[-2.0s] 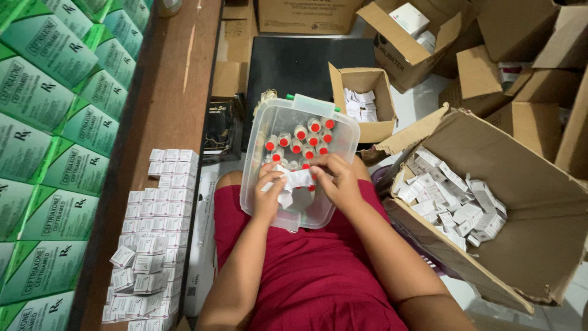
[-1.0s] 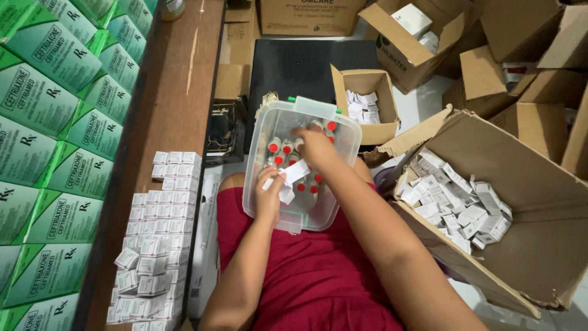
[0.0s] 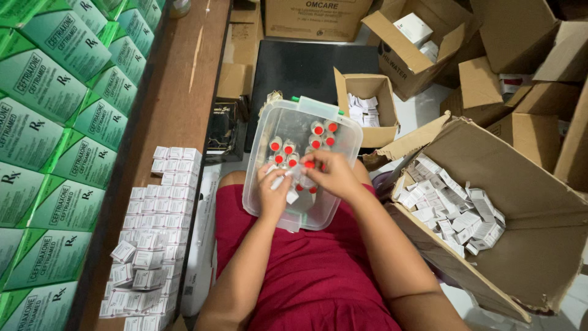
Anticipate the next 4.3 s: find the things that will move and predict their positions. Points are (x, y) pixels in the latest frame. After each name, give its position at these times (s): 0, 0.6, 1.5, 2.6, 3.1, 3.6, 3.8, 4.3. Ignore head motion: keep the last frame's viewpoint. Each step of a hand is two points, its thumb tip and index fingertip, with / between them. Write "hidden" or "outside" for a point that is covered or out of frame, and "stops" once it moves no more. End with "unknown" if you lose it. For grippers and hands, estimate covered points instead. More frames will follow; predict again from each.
small white medicine carton: (288, 178) (290, 179) (291, 184) (296, 182) (293, 180) (294, 175) (292, 173) (296, 169)
red-capped glass vial: (305, 166) (303, 170) (296, 166) (295, 163) (295, 164) (296, 169) (291, 174) (296, 173)
left hand: (290, 178)/(285, 174) (295, 184)/(293, 181) (310, 196)/(297, 186) (308, 191)/(298, 168) (303, 191)/(296, 169) (279, 170)/(281, 159) (277, 171)/(280, 161) (280, 174)/(287, 165)
right hand: (303, 170)/(303, 161) (300, 177)/(299, 167) (299, 163)/(300, 163) (307, 156)/(311, 162) (296, 176)/(308, 165) (295, 189)/(306, 171) (290, 192)/(301, 178) (295, 186)/(308, 182)

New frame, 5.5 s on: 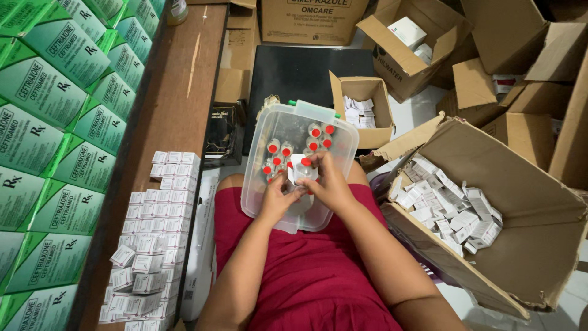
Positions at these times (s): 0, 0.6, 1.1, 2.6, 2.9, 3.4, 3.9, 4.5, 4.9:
clear plastic tub of vials: (300, 166) (300, 166) (300, 166) (300, 166) (300, 166) (300, 166) (300, 166) (287, 169) (289, 165)
small white medicine carton: (298, 173) (300, 173) (299, 173) (296, 177) (295, 176) (297, 168) (298, 180) (285, 174) (265, 179)
left hand: (303, 191)/(300, 175) (304, 191)/(300, 171) (303, 191)/(286, 165) (301, 190)/(287, 167) (300, 190)/(285, 164) (299, 186)/(293, 169) (303, 187)/(283, 163) (289, 181)/(278, 162) (269, 186)/(246, 177)
right hand: (300, 181)/(313, 160) (301, 180)/(315, 162) (301, 185)/(300, 162) (291, 192)/(295, 174) (292, 192)/(295, 171) (306, 173)/(313, 145) (308, 175)/(298, 166) (321, 162)/(324, 138) (315, 149)/(329, 113)

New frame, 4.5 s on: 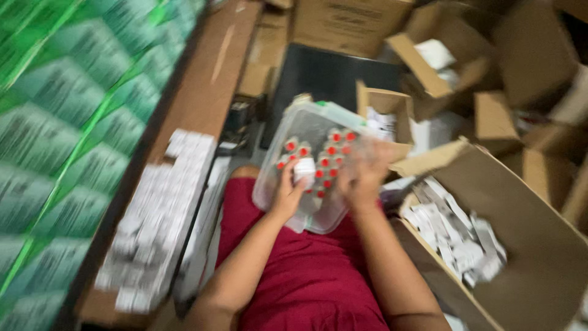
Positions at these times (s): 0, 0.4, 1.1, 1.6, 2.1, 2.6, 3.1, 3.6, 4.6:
clear plastic tub of vials: (310, 167) (312, 163) (315, 163) (309, 165) (322, 153) (304, 154) (298, 152) (304, 154) (319, 168)
small white medicine carton: (304, 172) (285, 174) (154, 191) hidden hidden hidden hidden hidden hidden
small white medicine carton: hidden hidden hidden hidden hidden hidden hidden (460, 215) (303, 169)
left hand: (306, 180)/(299, 159) (288, 181)/(267, 169) (157, 199)/(145, 184) (273, 193)/(277, 186) (314, 174)/(318, 168) (319, 178)/(322, 173) (320, 180)/(322, 176) (323, 179)/(326, 176) (313, 178)/(306, 161)
right hand: (344, 166)/(352, 142) (339, 152)/(361, 119) (340, 151)/(361, 117) (343, 155)/(365, 123) (348, 148)/(372, 116) (442, 186)/(445, 188) (423, 251)/(422, 230) (465, 214)/(476, 208) (315, 188)/(316, 161)

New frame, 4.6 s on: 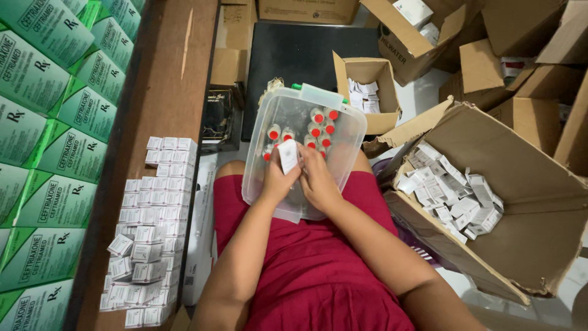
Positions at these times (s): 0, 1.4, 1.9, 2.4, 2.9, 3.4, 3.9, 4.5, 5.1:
small white medicine carton: (288, 155) (298, 168) (297, 164) (285, 161) (292, 162) (300, 160) (286, 157) (287, 161) (283, 159)
left hand: (301, 163)/(291, 147) (304, 166)/(295, 161) (307, 170)/(294, 155) (272, 149)/(276, 152) (293, 163)/(286, 141) (286, 164)/(291, 141) (273, 149)/(282, 143) (277, 154)/(283, 148) (272, 155)/(278, 150)
right hand: (303, 173)/(300, 146) (305, 163)/(301, 157) (306, 154)/(299, 148) (296, 179)/(290, 156) (304, 163)/(300, 148) (314, 156)/(316, 149) (312, 154)/(314, 144) (356, 123)/(358, 111) (354, 111)/(369, 110)

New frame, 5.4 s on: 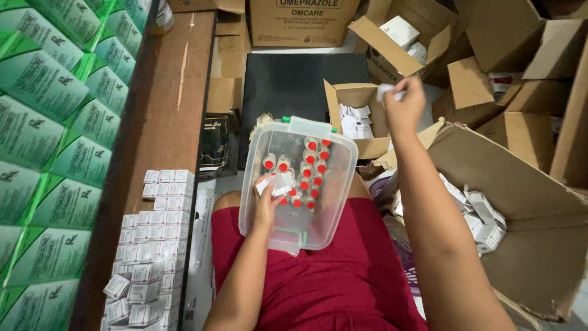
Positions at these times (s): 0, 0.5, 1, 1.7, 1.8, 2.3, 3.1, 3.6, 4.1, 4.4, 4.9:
small white medicine carton: (277, 184) (273, 186) (283, 190) (283, 192) (281, 192) (284, 199) (290, 197) (288, 195) (290, 190) (290, 192) (289, 197)
left hand: (270, 184)/(269, 175) (265, 183)/(271, 176) (277, 191)/(277, 176) (275, 190)/(275, 178) (272, 186)/(274, 178) (278, 189)/(282, 180) (283, 190)/(286, 181) (274, 185)/(279, 178) stops
right hand: (389, 91)/(397, 91) (295, 189)/(289, 177) (288, 186)/(290, 175) (301, 195)/(300, 184) (297, 200)/(295, 188) (296, 203)/(289, 192) (296, 188)/(304, 181) (296, 198)/(297, 185) (296, 204)/(289, 186) (296, 196)/(291, 183) (297, 190)/(295, 186)

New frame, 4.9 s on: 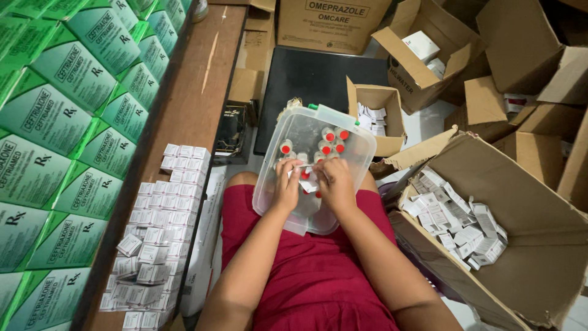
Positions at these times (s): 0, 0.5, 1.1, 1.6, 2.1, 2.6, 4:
right hand: (317, 173)/(316, 168) (318, 176)/(313, 176) (318, 175)/(319, 172) (316, 185)/(309, 180) (316, 173)/(318, 173) (314, 180)/(304, 169) (301, 183)/(301, 171)

